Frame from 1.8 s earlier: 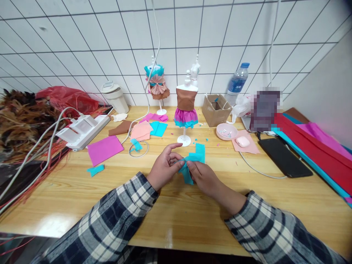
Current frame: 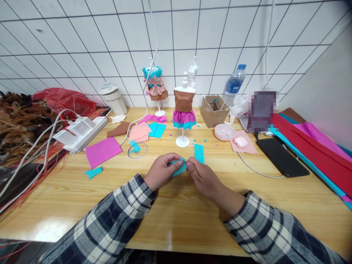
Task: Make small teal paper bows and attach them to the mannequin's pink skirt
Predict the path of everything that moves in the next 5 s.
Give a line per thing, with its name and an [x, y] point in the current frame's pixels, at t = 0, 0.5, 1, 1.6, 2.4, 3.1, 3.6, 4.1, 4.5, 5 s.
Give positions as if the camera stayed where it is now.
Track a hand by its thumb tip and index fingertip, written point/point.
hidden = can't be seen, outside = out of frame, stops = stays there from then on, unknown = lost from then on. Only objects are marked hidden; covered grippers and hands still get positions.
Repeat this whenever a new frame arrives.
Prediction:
black thread snips: [186, 162] [186, 162] [187, 159] [202, 153] [204, 156] [202, 156] [198, 154] [205, 152] stops
long teal paper strip: [179, 168] [180, 169] [181, 169] [184, 165] [182, 158] [181, 161] [175, 157] [168, 149] [168, 149] [163, 153]
shorter teal paper strip: [199, 153] [199, 153] [199, 153] [199, 153] [199, 159] [193, 164] [192, 164] [197, 161] [195, 162] [194, 166]
left hand: [186, 162]/[183, 165] [186, 164]/[185, 165] [187, 164]/[185, 165] [188, 166]/[184, 158] [179, 163]/[180, 161] [175, 163]/[173, 164] [180, 161]/[180, 154] [174, 164]/[174, 162] [172, 156]/[173, 157] [181, 158]/[178, 147]
right hand: [187, 164]/[189, 172] [187, 164]/[189, 172] [188, 161]/[191, 170] [194, 157]/[194, 156] [201, 161]/[201, 160] [198, 159]/[200, 162] [192, 160]/[197, 162] [196, 156]/[203, 156] [195, 157]/[200, 155] [197, 156]/[197, 152]

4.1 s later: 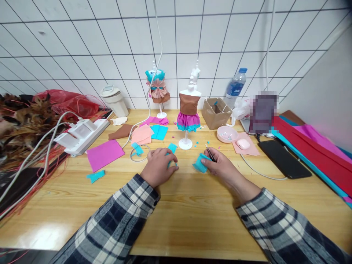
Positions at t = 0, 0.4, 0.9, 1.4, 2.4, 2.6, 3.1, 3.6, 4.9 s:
black thread snips: [211, 155] [210, 155] [212, 154] [203, 166] [213, 172] [216, 173] [211, 192] stops
shorter teal paper strip: [201, 164] [199, 165] [198, 168] [197, 167] [185, 165] stops
left hand: [178, 167]/[177, 164] [176, 159]/[177, 160] [186, 161]/[182, 150] [192, 173]/[188, 153] [185, 176]/[185, 177] [184, 176]/[186, 177] [184, 172]/[185, 174] [184, 172]/[184, 173] [157, 149]/[159, 149]
right hand: [200, 159]/[207, 158] [199, 159]/[204, 158] [201, 158]/[200, 154] [193, 171]/[191, 172] [211, 150]/[207, 141] [210, 177]/[206, 162] [195, 146]/[199, 136] [194, 141]/[192, 140] [219, 104]/[217, 101]

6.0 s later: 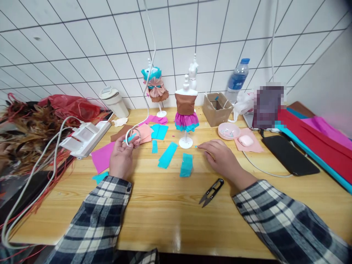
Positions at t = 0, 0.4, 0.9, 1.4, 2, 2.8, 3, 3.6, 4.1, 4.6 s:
thin white tape roll: [133, 137] [133, 142] [129, 154] [138, 142] [185, 165] [182, 160] [182, 160] [180, 160] [181, 160] [179, 166]
narrow teal paper scrap: [131, 139] [132, 144] hidden hidden [131, 146] stops
left hand: [133, 143]/[127, 134] [139, 145]/[133, 138] [128, 148]/[120, 137] [129, 143]/[130, 144] [186, 178]/[186, 176] [185, 173]/[192, 172] [185, 173]/[191, 171] [184, 173]/[193, 171] [184, 174]/[192, 172] [188, 180]/[187, 181]
right hand: [207, 152]/[198, 148] [207, 149]/[199, 146] [204, 150]/[197, 148] [205, 147]/[199, 145] [195, 165]/[187, 160] [188, 172]/[190, 157] [188, 171]/[191, 160] [189, 175]/[186, 156] [189, 175]/[186, 159] [189, 174]/[189, 173]

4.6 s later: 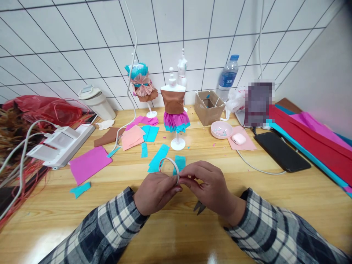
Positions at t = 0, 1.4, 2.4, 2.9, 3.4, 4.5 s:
thin white tape roll: [169, 172] [171, 166] [165, 164] [151, 158] hidden [124, 156]
short white tape strip: hidden hidden hidden [189, 174] [180, 175] [186, 157]
left hand: [180, 188]/[180, 188] [175, 185]/[176, 188] [167, 178]/[172, 175] [150, 168]/[152, 179] unknown
right hand: [181, 181]/[181, 180] [179, 181]/[183, 168] [191, 165]/[192, 167] [199, 175]/[196, 177] [187, 175]/[189, 178] [192, 168]/[187, 164]

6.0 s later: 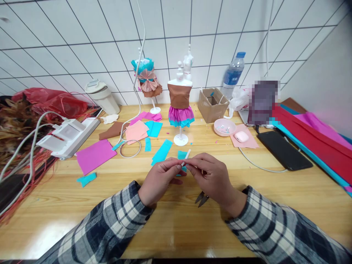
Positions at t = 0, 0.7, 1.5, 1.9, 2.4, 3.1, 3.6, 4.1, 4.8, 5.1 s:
right hand: [190, 167]/[183, 163] [188, 167]/[185, 166] [185, 168]/[180, 167] [187, 167]/[181, 164] [188, 169]/[186, 168] [188, 169]/[187, 170] [187, 169]/[184, 169] stops

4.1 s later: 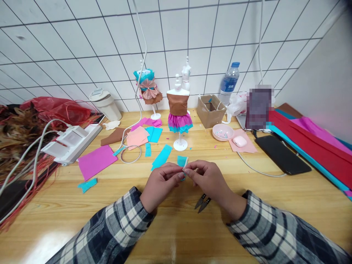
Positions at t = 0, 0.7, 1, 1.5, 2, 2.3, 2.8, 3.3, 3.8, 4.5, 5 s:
short white tape strip: [185, 164] [184, 165] [183, 166] [186, 165] [182, 171] [184, 166] [188, 164] [186, 165] [186, 163] [183, 166] [184, 169]

